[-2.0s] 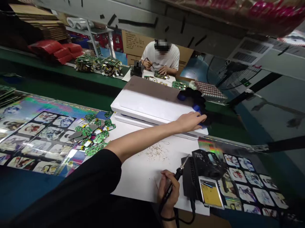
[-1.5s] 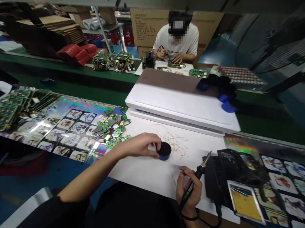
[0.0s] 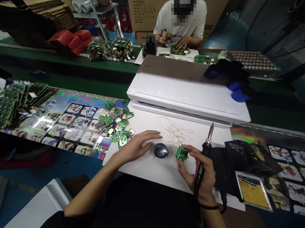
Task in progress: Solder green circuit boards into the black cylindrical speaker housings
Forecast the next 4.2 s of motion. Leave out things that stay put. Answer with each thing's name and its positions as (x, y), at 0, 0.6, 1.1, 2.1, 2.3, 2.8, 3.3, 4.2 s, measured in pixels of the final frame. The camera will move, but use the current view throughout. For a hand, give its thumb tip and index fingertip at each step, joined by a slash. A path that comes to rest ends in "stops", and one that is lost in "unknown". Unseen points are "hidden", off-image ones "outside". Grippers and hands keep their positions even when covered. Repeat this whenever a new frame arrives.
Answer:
black soldering iron: (204, 156) (190, 160) (180, 155) (188, 156) (198, 162) (202, 165) (197, 166) (198, 168)
black and blue speaker housing: (161, 151) (166, 150) stops
green circuit board: (182, 153) (174, 154) (166, 153) (166, 151) stops
left hand: (156, 146)/(164, 141) (165, 154)/(166, 153) (166, 148)/(164, 150) (162, 154)/(163, 154) stops
right hand: (178, 161)/(188, 154) (174, 162)/(177, 153) (168, 159)/(168, 152) (177, 159)/(176, 152) (203, 166)/(200, 148) (200, 162)/(197, 159) (192, 164)/(190, 160) (194, 166)/(191, 162)

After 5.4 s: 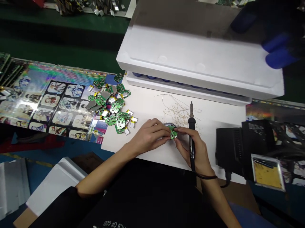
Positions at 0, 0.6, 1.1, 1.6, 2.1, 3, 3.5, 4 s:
black soldering iron: (192, 134) (222, 164) (207, 171) (204, 173) (222, 175) (209, 155) (204, 156) (219, 142)
black and blue speaker housing: (171, 130) (173, 131) (175, 130) (175, 129) (175, 130) (166, 130) (98, 67) (108, 55)
green circuit board: (173, 132) (174, 131) hidden hidden hidden (168, 131) (91, 63) (105, 49)
left hand: (171, 138)/(171, 136) (172, 134)/(168, 136) (170, 133)/(170, 136) (170, 133)/(169, 136) (170, 133)/(169, 136) (166, 138)/(164, 136) (98, 70)/(87, 69) (109, 61)/(104, 57)
right hand: (176, 139)/(178, 129) (220, 162)/(220, 156) (197, 164)/(197, 160) (195, 166)/(194, 160) (217, 171)/(219, 165) (203, 147)/(206, 143) (194, 151)/(204, 147) (207, 138)/(204, 132)

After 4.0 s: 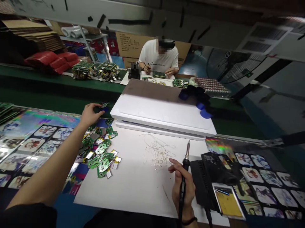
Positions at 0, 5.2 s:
black soldering iron: (184, 174) (186, 181)
black and blue speaker housing: (104, 108) (79, 107)
green circuit board: (103, 105) (78, 104)
left hand: (105, 112)/(101, 109) (151, 182)/(151, 159)
right hand: (177, 171)/(173, 166) (174, 183)/(175, 179)

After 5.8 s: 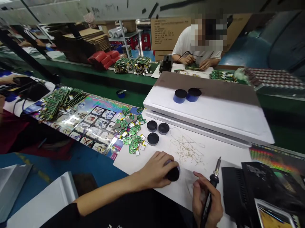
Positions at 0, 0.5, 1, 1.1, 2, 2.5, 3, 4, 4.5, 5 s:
black soldering iron: (211, 189) (198, 181) (198, 175) (196, 173) (204, 174) (189, 168) (197, 167) stops
black and blue speaker housing: (172, 172) (173, 168) (173, 168) (173, 167) (177, 161) (176, 158) stops
green circuit board: hidden (133, 143) (163, 158) (175, 165) (188, 167) (176, 161) (178, 159) stops
left hand: (172, 176)/(178, 161) (135, 144)/(135, 139) (165, 157)/(162, 146) (179, 163)/(175, 150) (173, 162)/(177, 146) (175, 157)/(172, 158) (176, 162)/(174, 163) (177, 161)/(175, 162) (178, 163)/(177, 164) (178, 164)/(177, 164)
right hand: (193, 182)/(199, 178) (182, 179)/(187, 173) (174, 177)/(184, 168) (174, 174)/(182, 165) (187, 174)/(192, 164) (177, 167)/(177, 159) (182, 164)/(186, 158) (180, 163)/(186, 160) stops

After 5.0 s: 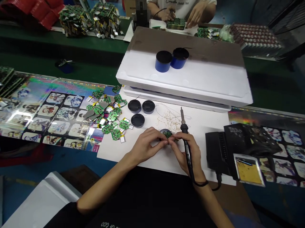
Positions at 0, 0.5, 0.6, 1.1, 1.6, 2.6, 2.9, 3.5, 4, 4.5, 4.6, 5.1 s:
black soldering iron: (186, 141) (202, 149) (203, 148) (202, 154) (200, 153) (186, 143) (180, 140) (202, 157) (194, 177) (192, 176) stops
left hand: (167, 142)/(167, 142) (163, 141)/(164, 143) (163, 141)/(164, 143) (162, 140)/(163, 143) (161, 140)/(163, 143) (163, 140)/(164, 142) (164, 141)/(164, 142) (163, 140)/(164, 142) stops
right hand: (171, 141)/(173, 136) (204, 147)/(201, 134) (201, 146)/(200, 138) (193, 150)/(193, 147) (191, 150)/(189, 147) (173, 143)/(175, 137) (167, 142)/(169, 135) (202, 160)/(204, 148) (186, 171)/(188, 166) (183, 169)/(184, 165) stops

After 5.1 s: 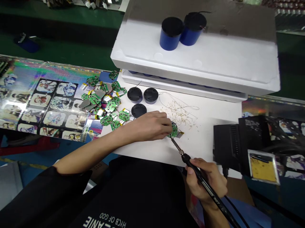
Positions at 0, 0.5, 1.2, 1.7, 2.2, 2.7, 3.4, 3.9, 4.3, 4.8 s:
black soldering iron: (198, 173) (210, 174) (206, 154) (204, 150) (200, 149) (202, 148) (189, 149) (203, 143) (209, 141) (194, 147)
black and blue speaker housing: (173, 130) (173, 130) (160, 139) (78, 54) (96, 45) (78, 38) stops
green circuit board: (173, 130) (174, 132) (164, 141) (67, 50) (96, 42) (77, 32) stops
black and blue speaker housing: (139, 111) (139, 111) (139, 111) (139, 111) (139, 111) (139, 111) (156, 129) (157, 129) (158, 129) (169, 133)
green circuit board: hidden hidden hidden hidden hidden hidden (110, 119) (175, 131) (185, 133) (176, 139)
left hand: (168, 132)/(168, 135) (168, 132)/(167, 134) (154, 147)/(151, 142) (85, 72)/(57, 61) (99, 51)/(91, 46) (137, 115)/(136, 103) (122, 116)/(120, 116) (178, 133)/(167, 125) (162, 138)/(165, 125) (164, 124)/(162, 127)
right hand: (189, 165)/(190, 161) (201, 166)/(207, 163) (198, 147)/(202, 143) (196, 143)/(201, 139) (195, 147)/(199, 143) (193, 149)/(196, 144) (172, 149)/(176, 144) (169, 140)/(188, 134) (180, 139)/(197, 131) (174, 146)/(185, 136)

